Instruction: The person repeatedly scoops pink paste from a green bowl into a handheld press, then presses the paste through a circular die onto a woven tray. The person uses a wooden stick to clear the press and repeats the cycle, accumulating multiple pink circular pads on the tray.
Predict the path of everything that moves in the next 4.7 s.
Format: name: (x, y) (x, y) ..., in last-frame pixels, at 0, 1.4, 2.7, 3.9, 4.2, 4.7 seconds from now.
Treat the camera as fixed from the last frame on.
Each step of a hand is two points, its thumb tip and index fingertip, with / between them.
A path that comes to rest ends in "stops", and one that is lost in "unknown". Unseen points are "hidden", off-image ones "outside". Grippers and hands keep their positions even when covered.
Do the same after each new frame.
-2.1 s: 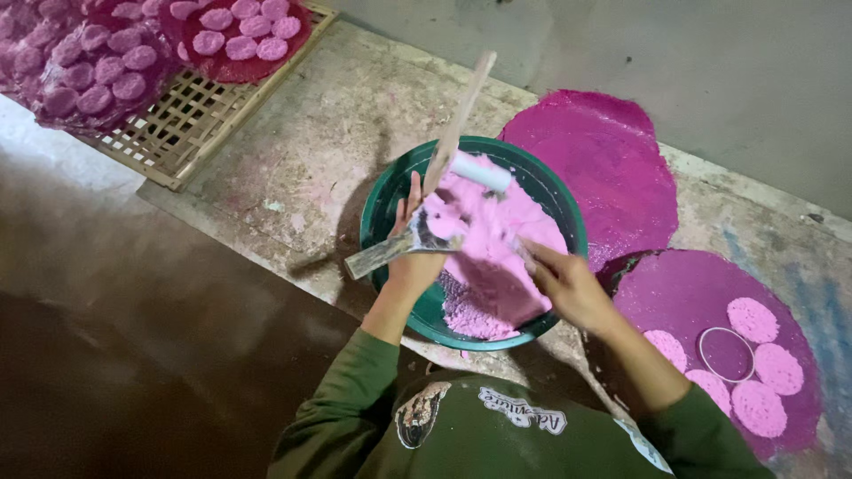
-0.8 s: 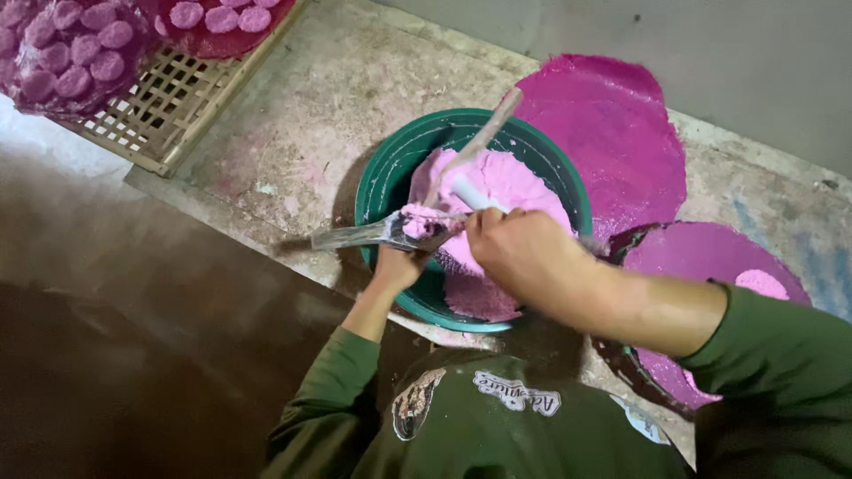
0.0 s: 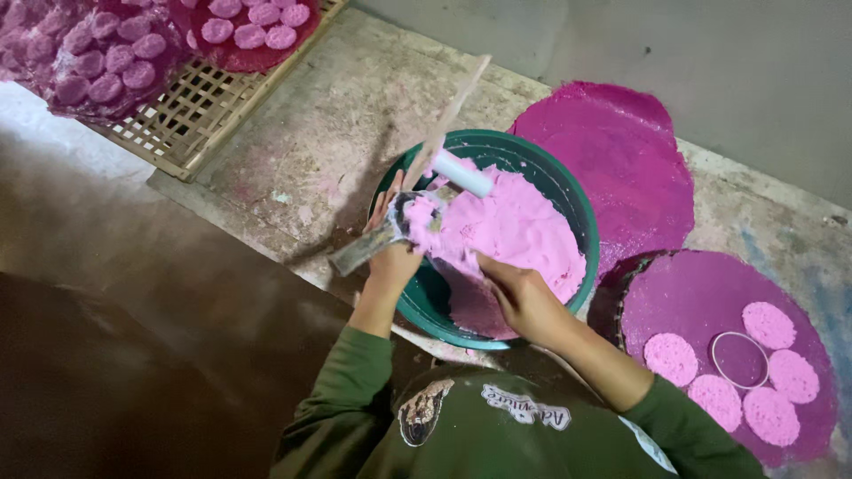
wooden press handle with brass barrel: (413, 220) (448, 219) (387, 238) (660, 398) (723, 353) (782, 387)
wooden press handle with white plunger: (437, 153) (479, 142) (449, 179) (730, 465) (841, 405) outside
wooden spatula stick: (473, 259) (492, 232) (527, 232) (466, 281) stops
left hand: (434, 220)/(420, 188) (471, 245)/(472, 242) (403, 268)/(410, 252) (650, 429)/(662, 400) (718, 390)/(737, 354) (755, 283)/(797, 257)
right hand: (481, 277)/(467, 247) (483, 226)/(476, 227) (540, 245)/(527, 229) (722, 471)/(778, 454) outside/(804, 390) outside/(804, 460)

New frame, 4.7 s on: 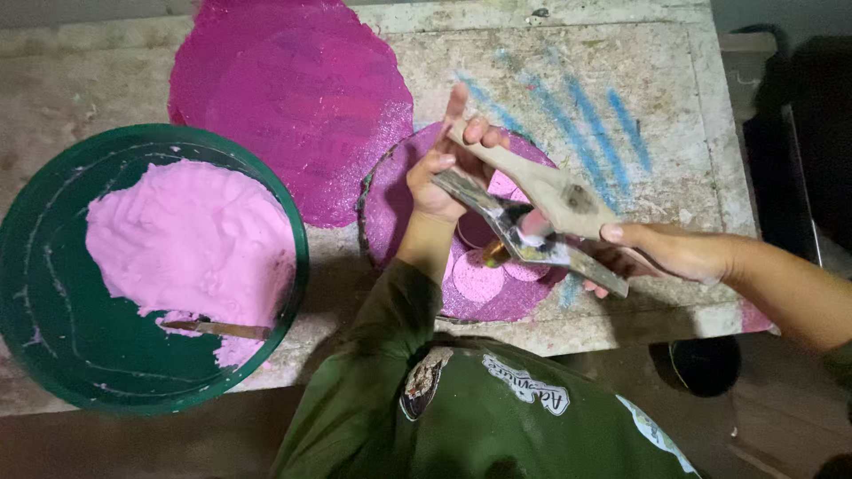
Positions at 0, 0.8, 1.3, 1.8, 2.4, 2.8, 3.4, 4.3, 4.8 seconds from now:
wooden press handle with brass barrel: (519, 236) (488, 221) (475, 204) (489, 198) (512, 168) (630, 199) (643, 212) (522, 196) (517, 177)
wooden press handle with white plunger: (566, 202) (519, 199) (503, 185) (514, 175) (562, 185) (679, 225) (686, 236) (569, 218) (570, 167)
white ring mold: (479, 226) (479, 226) (479, 226) (479, 226) (479, 226) (481, 214) (398, 187) (425, 228) (428, 227)
round woven tray with purple mesh: (469, 222) (469, 222) (469, 222) (469, 222) (469, 222) (469, 222) (475, 207) (492, 211) (492, 211)
left hand: (443, 161)/(460, 113) (419, 138)/(426, 140) (406, 116)/(414, 115) (415, 117)/(428, 112) (457, 188)/(444, 172) (492, 240)/(458, 172) (381, 177)/(339, 145) (434, 249)/(435, 220) (439, 259)/(404, 178)
right hand: (604, 228)/(578, 267) (552, 217)/(573, 268) (532, 209)/(537, 227) (543, 197)/(561, 235) (588, 236)/(548, 214) (669, 284)/(621, 237) (673, 292)/(627, 247) (589, 260)/(543, 250) (603, 214)/(566, 213)

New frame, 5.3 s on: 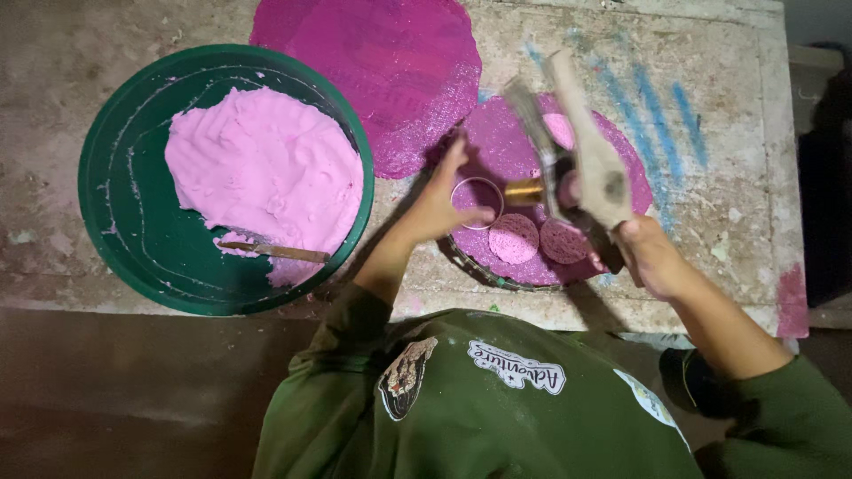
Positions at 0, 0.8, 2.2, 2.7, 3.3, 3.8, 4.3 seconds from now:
wooden press handle with brass barrel: (550, 184) (484, 207) (456, 181) (640, 202) (594, 228) (415, 369) (202, 274)
wooden press handle with white plunger: (602, 180) (502, 182) (481, 166) (678, 203) (625, 255) (456, 391) (318, 198)
white ring mold: (477, 202) (470, 206) (470, 206) (466, 205) (497, 148) stops
left hand: (494, 215)/(460, 132) (391, 129)/(413, 146) (372, 107)/(402, 114) (464, 236)/(460, 159) (540, 249)/(591, 180) (408, 355)/(435, 331) (225, 308)/(257, 294)
right hand: (622, 219)/(584, 240) (523, 197)/(553, 222) (508, 188)/(520, 187) (687, 258)/(637, 243) (621, 310)/(627, 294) (494, 402)/(501, 336) (371, 145)/(331, 147)

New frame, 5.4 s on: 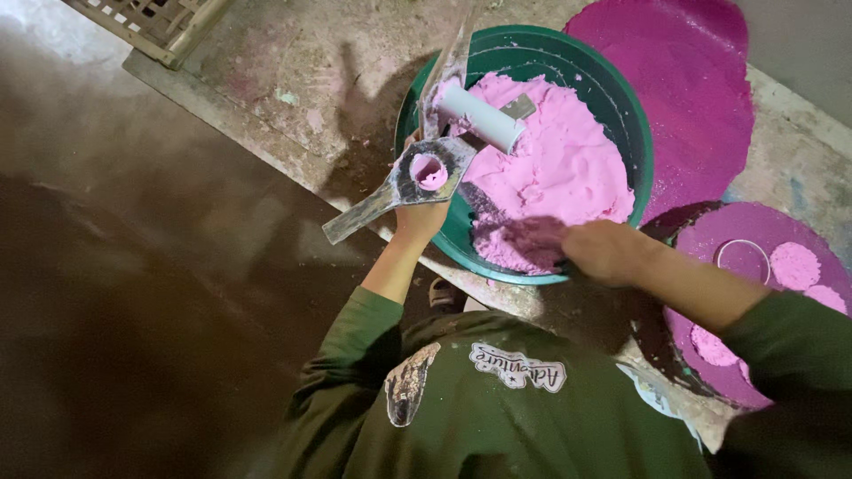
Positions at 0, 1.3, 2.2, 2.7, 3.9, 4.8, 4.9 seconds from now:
wooden press handle with brass barrel: (426, 176) (459, 159) (476, 176) (474, 177) (557, 236) (674, 306) (743, 316)
wooden press handle with white plunger: (455, 104) (508, 77) (543, 116) (538, 123) (676, 194) (737, 359) (801, 375)
wooden spatula stick: (549, 239) (555, 167) (535, 176) (636, 189) (506, 258) stops
left hand: (458, 164)/(440, 137) (494, 168)/(475, 112) (502, 184)/(498, 125) (494, 199)/(490, 145) (543, 266)/(566, 235) (672, 328)/(683, 303) (692, 293)/(719, 253)
right hand: (565, 247)/(570, 251) (561, 204)/(550, 160) (554, 195)/(547, 184) (543, 200)/(544, 188) (744, 175)/(652, 115) (696, 432)/(670, 367) (733, 455)/(717, 389)

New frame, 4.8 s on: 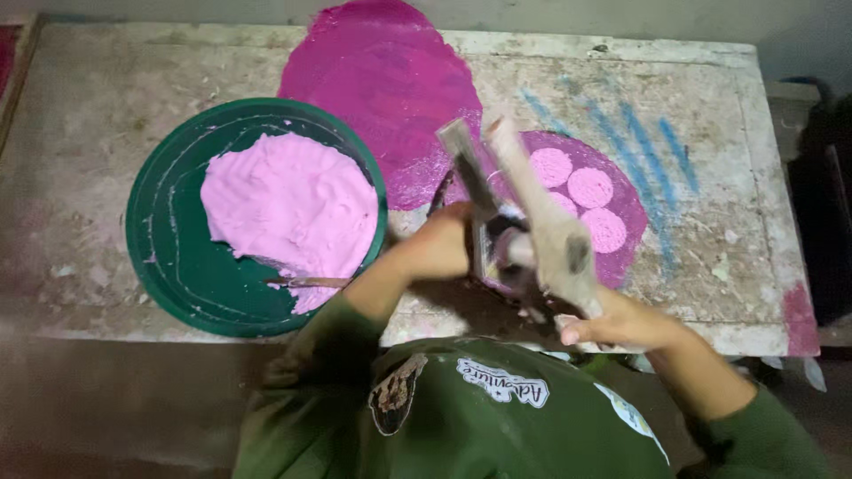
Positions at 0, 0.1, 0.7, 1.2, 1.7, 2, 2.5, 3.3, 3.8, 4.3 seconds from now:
wooden press handle with brass barrel: (493, 239) (547, 215) (661, 226) (657, 242) (536, 277) (541, 241) (528, 244) (530, 233) (517, 218) (626, 215)
wooden press handle with white plunger: (562, 253) (609, 237) (729, 263) (719, 282) (589, 257) (576, 220) (557, 225) (558, 214) (546, 204) (681, 244)
white ring mold: (501, 189) (501, 189) (501, 189) (518, 238) (521, 239) stops
left hand: (494, 260)/(500, 233) (498, 221)/(503, 176) (477, 277)/(448, 235) (500, 264)/(490, 208) (475, 177)/(528, 154) (480, 168)/(488, 160) (463, 169)/(477, 173) (471, 158)/(482, 162) (465, 135)/(479, 140) (504, 274)/(517, 212)
right hand: (556, 336)/(531, 289) (593, 336)/(572, 284) (648, 330)/(640, 279) (643, 343)/(639, 294) (620, 291)/(571, 331) (609, 245)/(607, 298) (582, 247)/(598, 295) (579, 235)/(590, 273) (567, 230)/(573, 249) (676, 296)/(626, 271)

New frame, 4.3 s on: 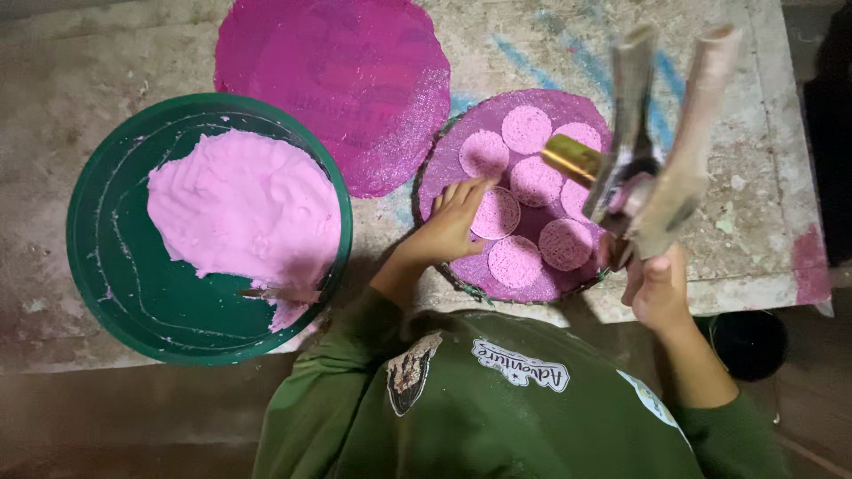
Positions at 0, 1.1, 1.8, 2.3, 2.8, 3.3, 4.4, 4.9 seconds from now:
wooden press handle with brass barrel: (610, 173) (600, 182) (462, 210) (467, 218) (442, 216) (459, 203) (540, 166) (609, 202)
wooden press handle with white plunger: (672, 202) (652, 196) (483, 177) (478, 187) (453, 188) (472, 176) (577, 164) (640, 201)
white ring mold: (493, 213) (438, 242) (438, 242) (438, 242) (438, 242) (438, 242) (447, 252) (452, 246)
left hand: (484, 247)/(492, 178) (420, 203)/(419, 180) (342, 143)/(380, 154) (360, 157)/(387, 170) (338, 143)/(365, 160) (360, 133)/(383, 145) (454, 237)/(429, 176) (430, 249)/(443, 217)
right hand: (666, 264)/(613, 233) (663, 261)/(606, 246) (520, 187)/(543, 219) (508, 198)/(542, 219) (485, 202)/(501, 212) (503, 188)/(525, 209) (598, 207)/(563, 223) (652, 250)/(607, 246)

